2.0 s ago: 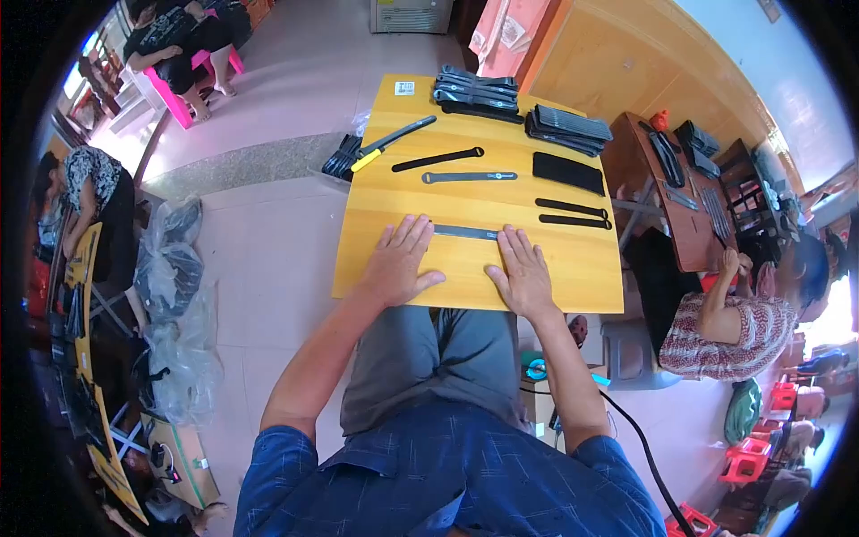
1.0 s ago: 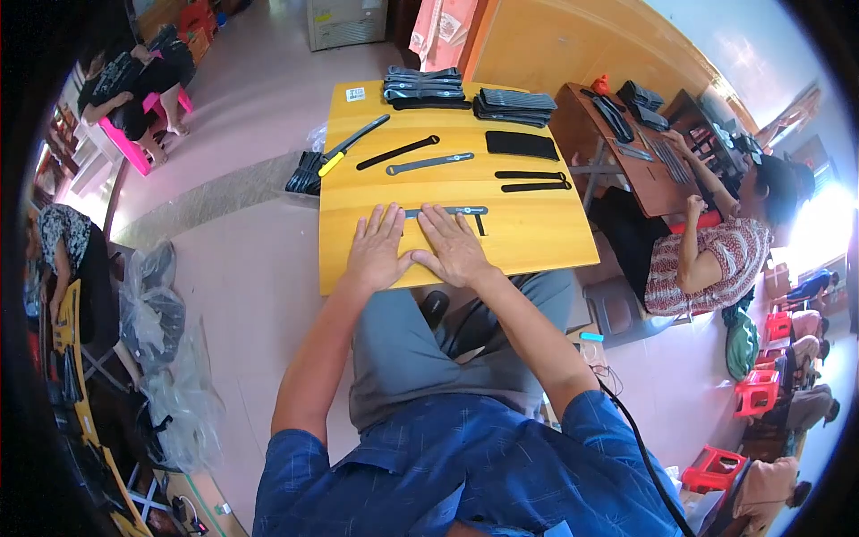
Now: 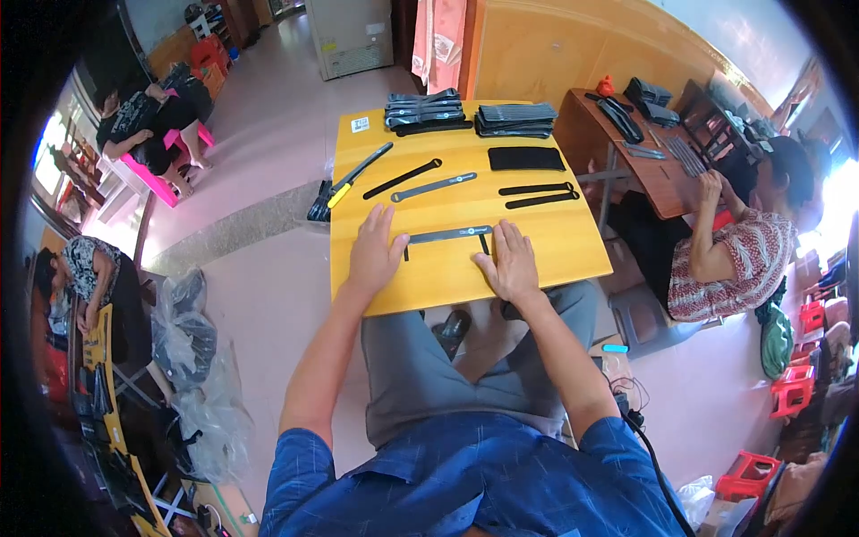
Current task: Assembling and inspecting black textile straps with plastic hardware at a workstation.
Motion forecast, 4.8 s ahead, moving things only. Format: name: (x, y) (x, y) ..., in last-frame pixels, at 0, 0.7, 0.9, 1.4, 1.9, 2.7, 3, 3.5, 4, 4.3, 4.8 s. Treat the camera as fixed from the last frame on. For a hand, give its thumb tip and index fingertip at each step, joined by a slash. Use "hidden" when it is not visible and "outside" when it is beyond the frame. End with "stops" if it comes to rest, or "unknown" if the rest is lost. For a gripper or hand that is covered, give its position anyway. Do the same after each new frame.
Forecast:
grey and black hook-and-loop strap: (435, 185) (440, 186) (466, 170) (580, 268) (503, 297) (474, 290) (466, 266) (454, 238) stops
left hand: (405, 239)/(390, 211) (422, 194)/(416, 196) (441, 187)/(441, 194) (562, 264)/(554, 264) (467, 305)/(468, 293) (414, 295)/(419, 307) (404, 274)/(407, 284) (398, 254)/(398, 261) stops
right hand: (477, 255)/(502, 226) (484, 252)/(500, 230) (497, 252)/(500, 239) (404, 427)/(377, 409) (497, 291)/(477, 291) (504, 279)/(499, 276) (502, 255)/(502, 256) (491, 226)/(492, 225) stops

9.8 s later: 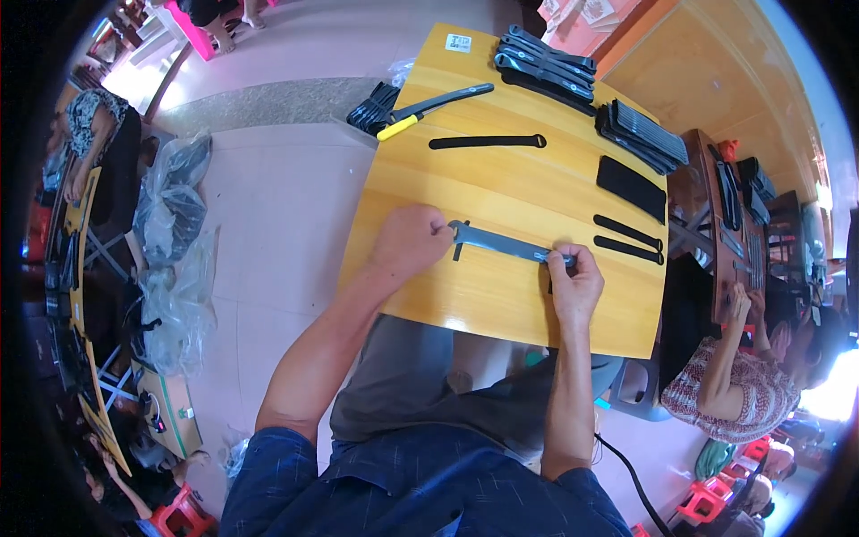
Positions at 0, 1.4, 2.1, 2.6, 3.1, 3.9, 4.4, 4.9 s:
left hand: (446, 230)/(437, 238) (451, 228)/(439, 233) (441, 229)/(436, 225) (460, 292)/(471, 258) (482, 323)/(497, 272) (472, 320)/(489, 269) (531, 316)/(546, 260) (450, 283)/(448, 222)
right hand: (553, 252)/(556, 251) (553, 247)/(557, 247) (552, 249)/(556, 249) (569, 265)/(587, 252) (497, 289)/(509, 255) (532, 301)/(554, 267) (531, 289)/(554, 260) (535, 283)/(558, 256)

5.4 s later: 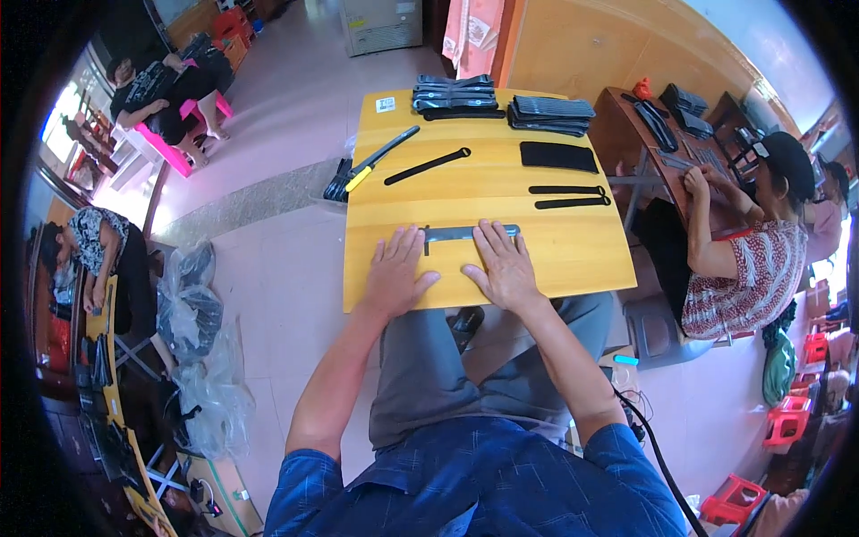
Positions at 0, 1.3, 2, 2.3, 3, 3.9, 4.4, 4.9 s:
grey and black hook-and-loop strap: (427, 165) (427, 165) (427, 165) (424, 167) (429, 163) (478, 175) (441, 269) (478, 348)
right hand: (467, 269)/(481, 230) (499, 264)/(516, 237) (484, 169)/(493, 156) (461, 158)/(470, 146) (463, 171)/(466, 164) (485, 193)/(484, 189) (478, 315)/(457, 303) (477, 327)/(474, 326)

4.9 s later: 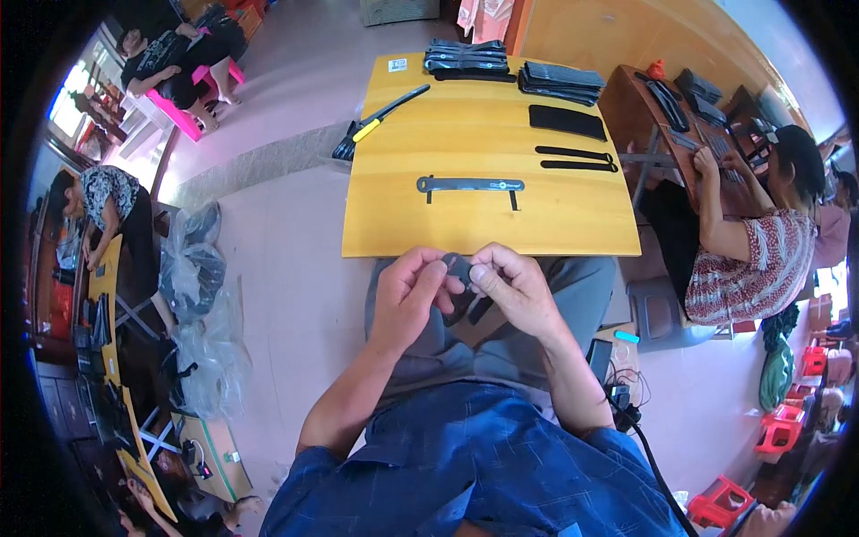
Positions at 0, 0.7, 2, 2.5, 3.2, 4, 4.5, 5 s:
grey and black hook-and-loop strap: (472, 289) (476, 224) (455, 184) (455, 185) (455, 191) (479, 234) (472, 217) (464, 196)
left hand: (440, 263)/(449, 264) (422, 224)/(424, 236) (425, 228)/(422, 223) (426, 231)/(423, 224) (422, 225)/(419, 217) (451, 243)/(446, 243) (415, 216)/(416, 227) (414, 203)/(410, 212)
right hand: (473, 271)/(471, 271) (503, 229)/(506, 228) (449, 189)/(459, 196) (450, 193)/(457, 201) (444, 194)/(452, 200) (482, 243)/(486, 242) (515, 217)/(517, 226) (513, 197)/(515, 202)

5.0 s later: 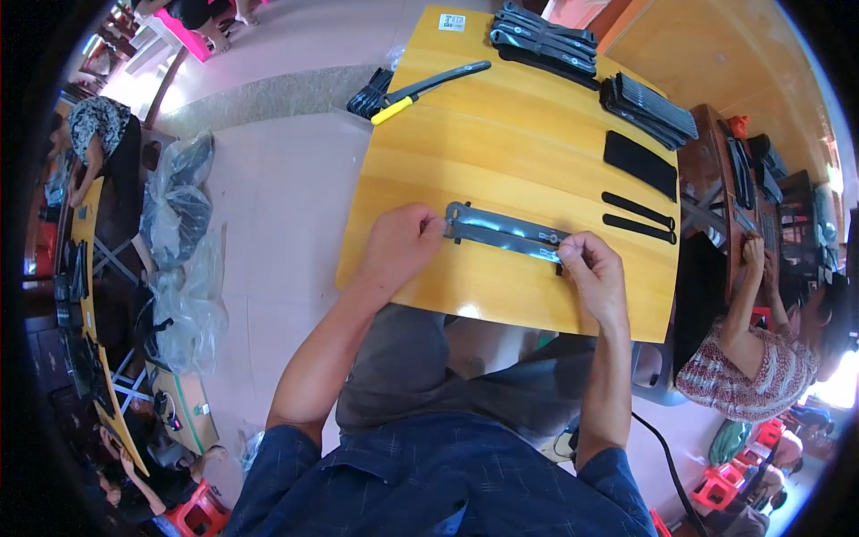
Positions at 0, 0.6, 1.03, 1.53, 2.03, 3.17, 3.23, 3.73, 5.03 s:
right hand: (561, 249)/(561, 254) (566, 241)/(564, 245) (572, 233)/(568, 239) (570, 233)/(567, 239) (569, 233)/(567, 241) (566, 243)/(565, 247) (567, 242)/(566, 247) (565, 240)/(564, 246) (566, 232)/(565, 240)

